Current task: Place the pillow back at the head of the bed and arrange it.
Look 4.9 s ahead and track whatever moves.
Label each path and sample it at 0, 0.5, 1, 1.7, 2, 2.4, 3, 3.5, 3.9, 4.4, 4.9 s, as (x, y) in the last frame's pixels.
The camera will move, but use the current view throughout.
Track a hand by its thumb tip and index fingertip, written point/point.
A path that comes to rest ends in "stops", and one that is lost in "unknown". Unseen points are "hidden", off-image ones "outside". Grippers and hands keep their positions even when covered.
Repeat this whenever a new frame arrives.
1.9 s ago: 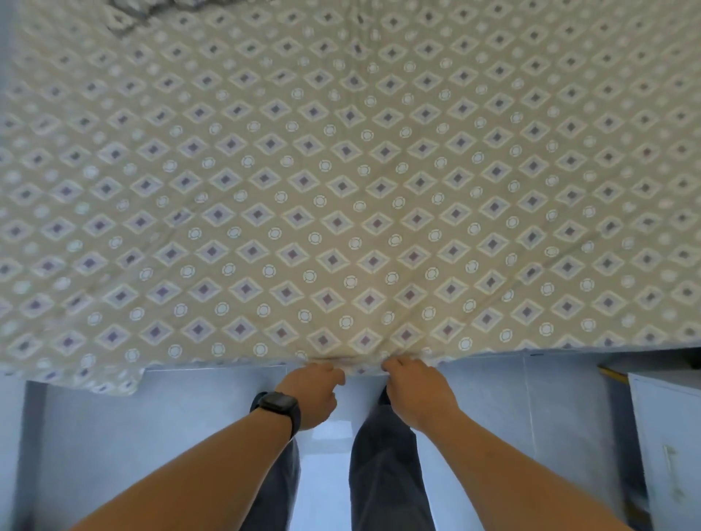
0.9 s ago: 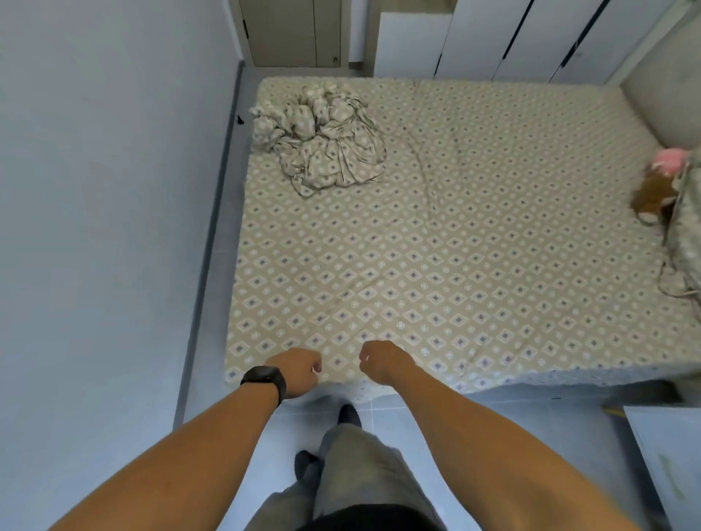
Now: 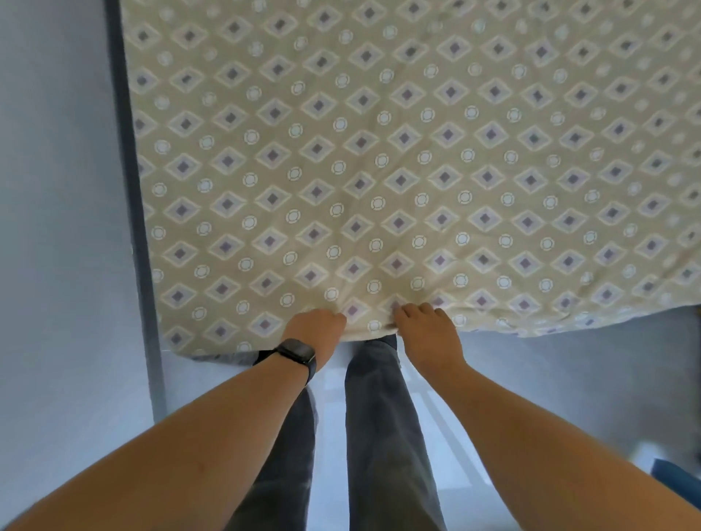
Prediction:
beige patterned bed sheet: (416, 159) (407, 154) (561, 3) (561, 3) (561, 3) (561, 3) (561, 3) (561, 3) (532, 148) (539, 151) (551, 157)
left hand: (322, 329)/(330, 324) (320, 321)/(329, 309) (234, 321)/(242, 311) outside outside outside/(671, 452) outside outside (693, 313)/(689, 300) outside/(685, 309) outside
right hand: (413, 335)/(402, 315) (376, 331)/(386, 326) (304, 330)/(310, 306) unknown

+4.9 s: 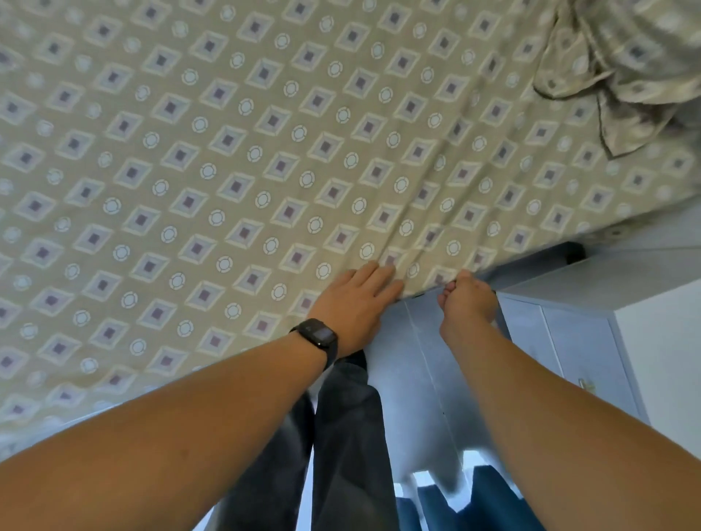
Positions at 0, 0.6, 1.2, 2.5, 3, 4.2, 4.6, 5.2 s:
beige patterned bed sheet: (285, 170) (291, 150) (265, 117) (16, 22) (16, 22) (16, 22) outside outside
left hand: (368, 318)/(395, 284) (386, 327)/(429, 280) (377, 340)/(409, 298) unknown
right hand: (462, 273)/(450, 282) (520, 234)/(549, 220) (491, 284)/(496, 279) unknown

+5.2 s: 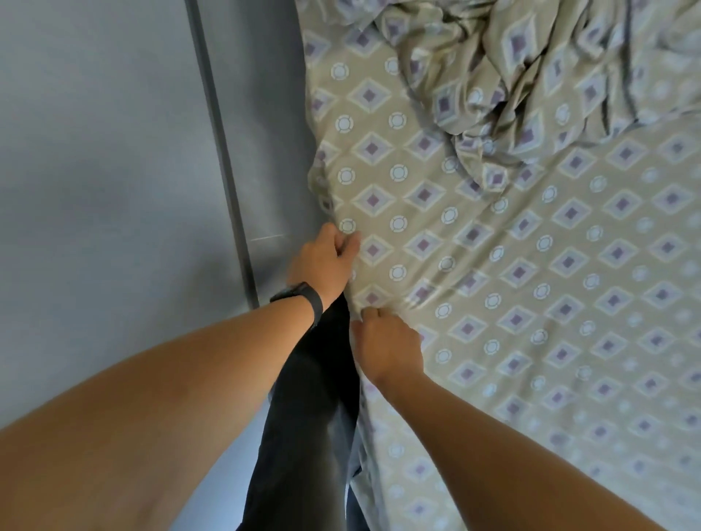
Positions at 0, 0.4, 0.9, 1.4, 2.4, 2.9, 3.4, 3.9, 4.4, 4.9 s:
beige patterned bed sheet: (537, 296) (633, 283) outside outside (646, 79) outside outside outside outside outside
crumpled beige patterned duvet cover: (526, 71) (526, 71) (526, 71) (526, 71) (526, 71) outside outside stops
left hand: (356, 233)/(339, 251) (324, 233)/(327, 257) (373, 195)/(363, 192) (293, 84)/(297, 102) (284, 39)/(277, 44) outside outside outside outside outside
right hand: (361, 316)/(367, 323) (350, 339)/(351, 326) (448, 218)/(455, 221) (402, 113)/(412, 133) (294, 104)/(311, 107) outside outside outside outside outside

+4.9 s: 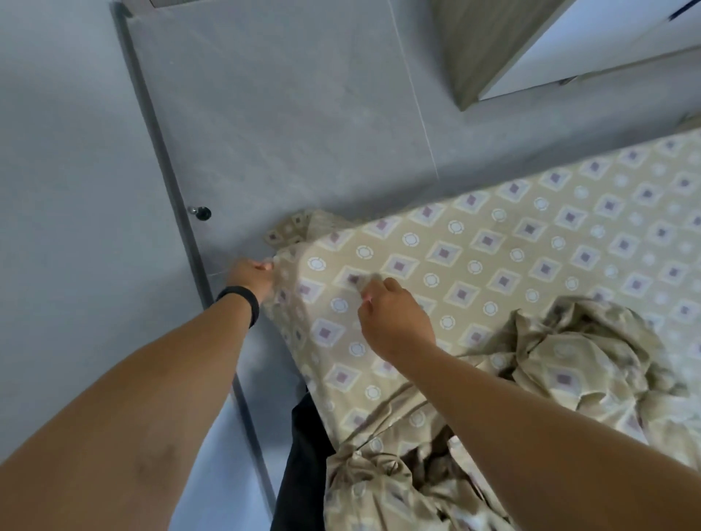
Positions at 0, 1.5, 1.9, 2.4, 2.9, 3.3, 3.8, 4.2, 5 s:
beige patterned bed sheet: (537, 263) outside stops
crumpled beige patterned duvet cover: (537, 422) outside outside outside outside outside outside outside outside
right hand: (374, 300)/(369, 295) outside unknown

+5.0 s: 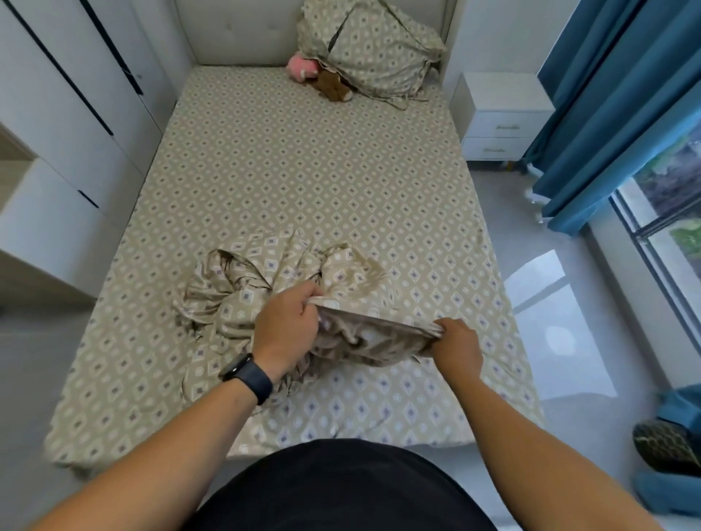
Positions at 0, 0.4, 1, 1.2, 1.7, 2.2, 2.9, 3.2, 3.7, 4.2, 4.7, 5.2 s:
crumpled beige patterned duvet cover: (296, 312) (322, 291) (313, 288) (315, 306) (323, 294) (335, 297) (350, 299) (324, 300) (328, 311) (333, 306) (331, 325) (318, 334)
left hand: (307, 302)/(323, 307) (369, 268)/(378, 274) (393, 303)/(398, 311) (416, 365)/(416, 367) (387, 313)/(394, 317) (444, 313)/(448, 302) (337, 251)/(335, 256) (293, 310)/(288, 317) (254, 269)/(265, 276) (275, 291)/(279, 293) (293, 349)/(288, 340) (237, 295)/(225, 306)
right hand: (438, 345)/(430, 334) (605, 159)/(594, 160) (553, 317)/(564, 311) (470, 368)/(444, 366) (582, 310)/(581, 301) (468, 296)/(444, 313) (452, 246)/(424, 263) (329, 285)/(317, 283) (311, 305)/(292, 298) (324, 303)/(297, 301) (282, 315)/(282, 321) (258, 341)/(252, 346)

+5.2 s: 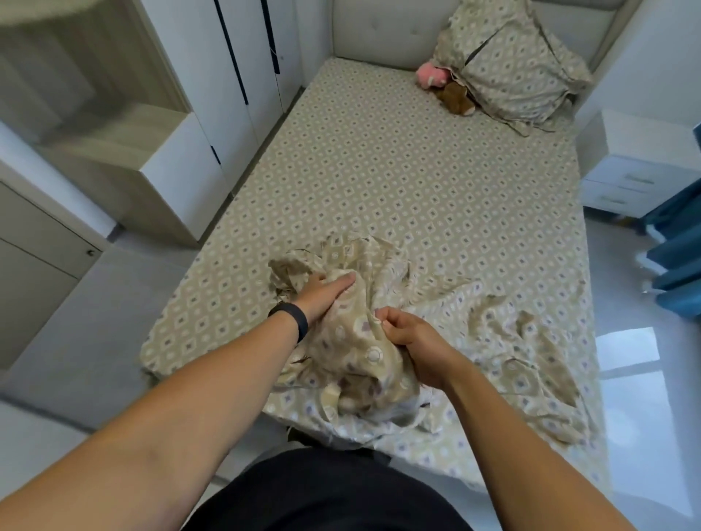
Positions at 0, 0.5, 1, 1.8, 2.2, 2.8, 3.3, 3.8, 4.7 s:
crumpled beige patterned duvet cover: (383, 334) (397, 325) (391, 327) (355, 345) (292, 266) (318, 319) (332, 316) stops
left hand: (357, 275)/(335, 282) (333, 327)/(337, 317) (298, 304)/(308, 325) (233, 250)/(247, 238) (91, 114)/(104, 112) (187, 257)/(187, 260) (298, 303)/(304, 305) (417, 371)/(420, 372) (613, 432)/(612, 436)
right hand: (376, 324)/(372, 327) (374, 312)/(369, 321) (317, 322)/(307, 323) (257, 255)/(260, 249) (116, 79)/(109, 75) (253, 262)/(265, 262) (346, 327)/(354, 327) (483, 410)/(479, 409) (668, 435)/(651, 429)

